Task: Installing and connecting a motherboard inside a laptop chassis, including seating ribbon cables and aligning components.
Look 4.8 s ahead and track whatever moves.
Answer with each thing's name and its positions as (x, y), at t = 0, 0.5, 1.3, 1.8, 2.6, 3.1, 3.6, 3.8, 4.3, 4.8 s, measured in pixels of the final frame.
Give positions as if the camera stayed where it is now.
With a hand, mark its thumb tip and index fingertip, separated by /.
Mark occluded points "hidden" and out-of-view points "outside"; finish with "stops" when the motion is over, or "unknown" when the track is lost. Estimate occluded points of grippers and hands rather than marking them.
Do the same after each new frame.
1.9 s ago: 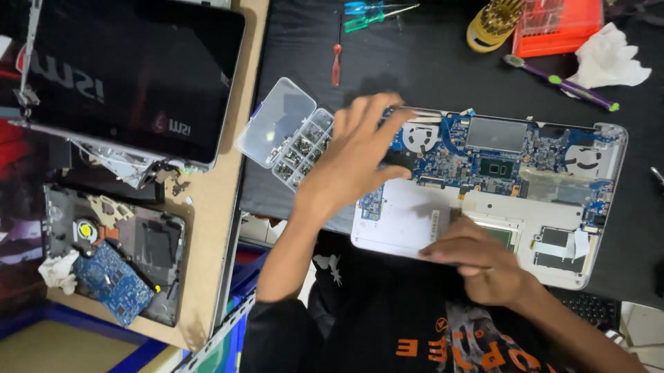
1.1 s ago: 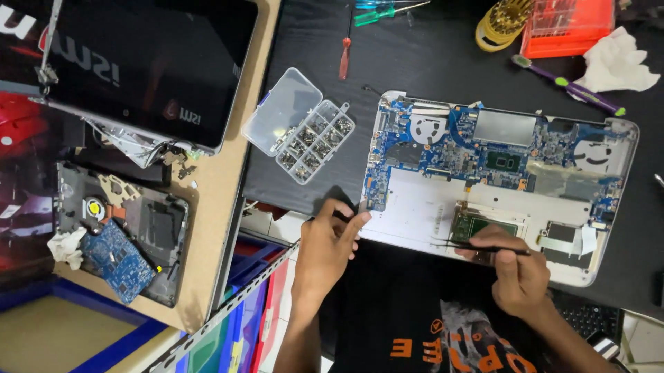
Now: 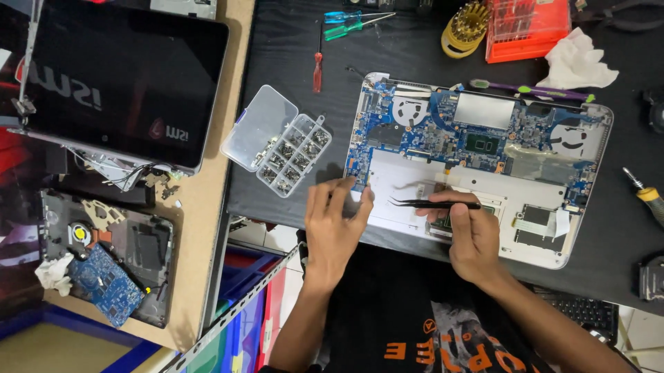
black curved tweezers: (438, 204) (437, 205) (435, 204) (436, 203) (406, 196) (395, 193) (393, 194) (395, 194) (412, 192) (414, 192)
left hand: (367, 189)/(355, 182) (362, 190)/(362, 191) (364, 192)/(353, 186) (361, 190)/(345, 213) (364, 190)/(339, 212) (344, 189)/(329, 198) (358, 195)/(344, 184) (355, 194)/(344, 184) (368, 191)/(343, 179) (365, 192)/(354, 186)
right hand: (459, 205)/(430, 202) (458, 204)/(429, 200) (455, 202)/(427, 200) (456, 203)/(428, 200) (413, 195)/(401, 185) (406, 194)/(392, 182) (405, 196)/(390, 181) (408, 193)/(392, 184) (426, 191)/(408, 189) (430, 196)/(412, 190)

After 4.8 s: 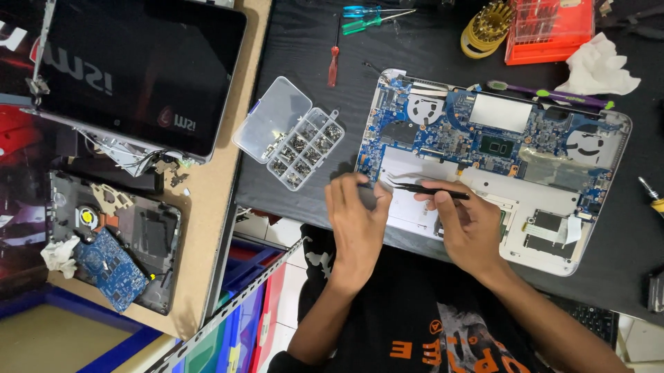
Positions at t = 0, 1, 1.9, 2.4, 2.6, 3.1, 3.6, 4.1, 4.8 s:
black curved tweezers: (426, 191) (528, 193) (652, 253) (637, 248) (626, 245) stops
left hand: (375, 189)/(365, 183) (423, 155)/(399, 109) (418, 154)/(454, 118) (420, 146)/(442, 130) (417, 148)/(436, 133) (421, 152)/(432, 142) (424, 152)/(439, 137) (579, 181)/(616, 147) (587, 172)/(609, 136)
right hand: (443, 195)/(425, 189) (549, 200)/(531, 186) outside/(645, 249) outside/(633, 251) outside/(618, 241) outside/(616, 237) outside/(619, 238) (663, 240)/(621, 249) (663, 241)/(622, 261)

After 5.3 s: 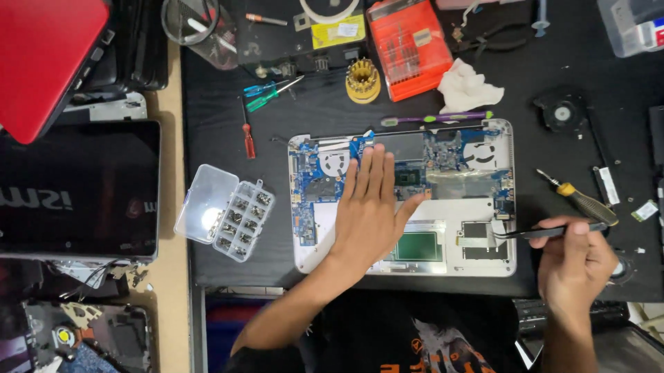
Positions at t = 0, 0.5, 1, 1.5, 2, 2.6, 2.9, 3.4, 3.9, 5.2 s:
black curved tweezers: (550, 232) (546, 229) (538, 219) (527, 213) (507, 205) (533, 188) (536, 187) stops
left hand: (424, 203)/(389, 154) (389, 189)/(352, 147) (366, 175)/(346, 144) (366, 155)/(353, 135) (413, 167)/(409, 138) (423, 123)/(424, 127) (398, 130)/(427, 129) (422, 142)/(430, 131) (421, 159)/(447, 140) (454, 216)/(437, 176)
right hand: (579, 223)/(547, 226) (577, 221)/(556, 238) (554, 220)/(545, 205) (536, 222)/(540, 194) (505, 213)/(518, 196) (538, 207)/(545, 193) stops

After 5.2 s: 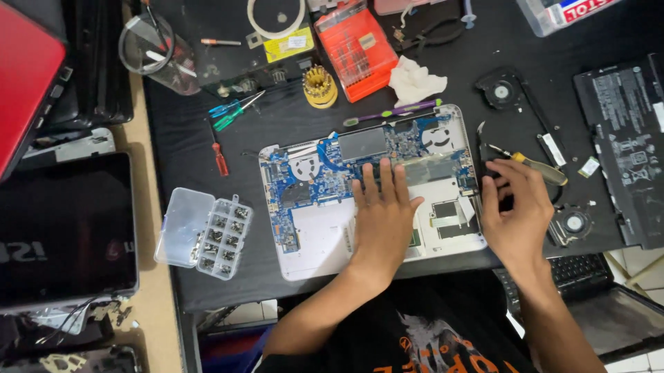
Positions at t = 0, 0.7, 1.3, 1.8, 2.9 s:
yellow and black screwdriver: (530, 165) (530, 165) (530, 163) (486, 170) (290, 201)
left hand: (421, 202)/(399, 166) (376, 211)/(363, 190) (372, 193)/(371, 178) (423, 176)/(432, 155) (208, 248)/(204, 242)
right hand: (491, 177)/(491, 164) (517, 180)/(512, 169) (527, 173)/(533, 156) (490, 181)/(481, 157) (287, 200)/(294, 174)

